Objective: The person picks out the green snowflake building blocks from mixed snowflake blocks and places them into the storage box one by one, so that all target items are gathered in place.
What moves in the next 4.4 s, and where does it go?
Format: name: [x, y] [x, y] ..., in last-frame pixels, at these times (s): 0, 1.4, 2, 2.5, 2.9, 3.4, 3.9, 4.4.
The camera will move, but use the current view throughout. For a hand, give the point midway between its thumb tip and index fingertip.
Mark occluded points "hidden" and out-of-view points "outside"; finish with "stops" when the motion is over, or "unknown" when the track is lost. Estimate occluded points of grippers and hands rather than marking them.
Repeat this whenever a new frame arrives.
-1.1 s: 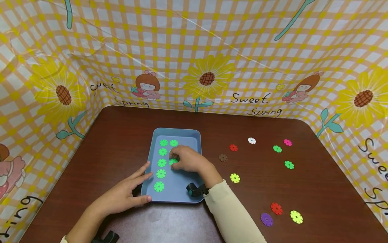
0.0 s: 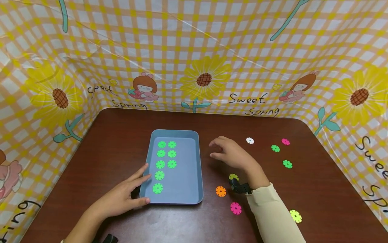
right hand: [220, 151] [289, 161] [292, 161] [291, 162] [292, 162] [291, 162] [291, 163] [286, 161]

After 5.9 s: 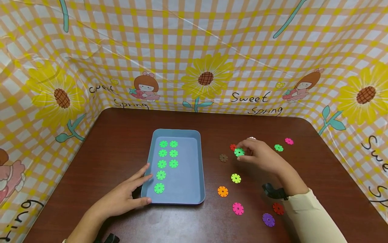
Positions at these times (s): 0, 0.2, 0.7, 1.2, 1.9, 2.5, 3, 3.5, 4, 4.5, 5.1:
green snowflake block: [239, 153] [233, 152] [219, 149] [208, 150] [189, 157] [176, 160] [173, 166] [173, 173] stops
right hand: [246, 154] [241, 154] [227, 153] [215, 152] [197, 158] [184, 163] [181, 168] [181, 175] stops

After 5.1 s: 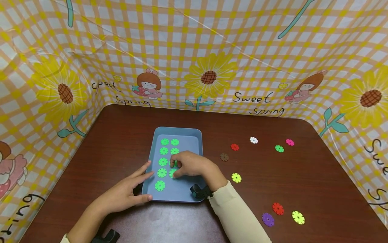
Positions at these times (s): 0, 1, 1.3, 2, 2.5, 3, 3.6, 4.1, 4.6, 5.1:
right hand: [184, 172] [213, 149] [236, 147] [272, 147] [285, 147] [288, 146] [286, 149] stops

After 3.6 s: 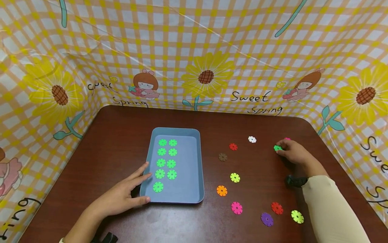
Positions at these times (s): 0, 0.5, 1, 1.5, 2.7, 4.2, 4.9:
green snowflake block: [278, 148] [279, 148] [279, 149] [279, 149] [260, 144] [211, 152] [186, 170]
right hand: [285, 148] [286, 147] [286, 149] [285, 149] [267, 145] [220, 154] [196, 172]

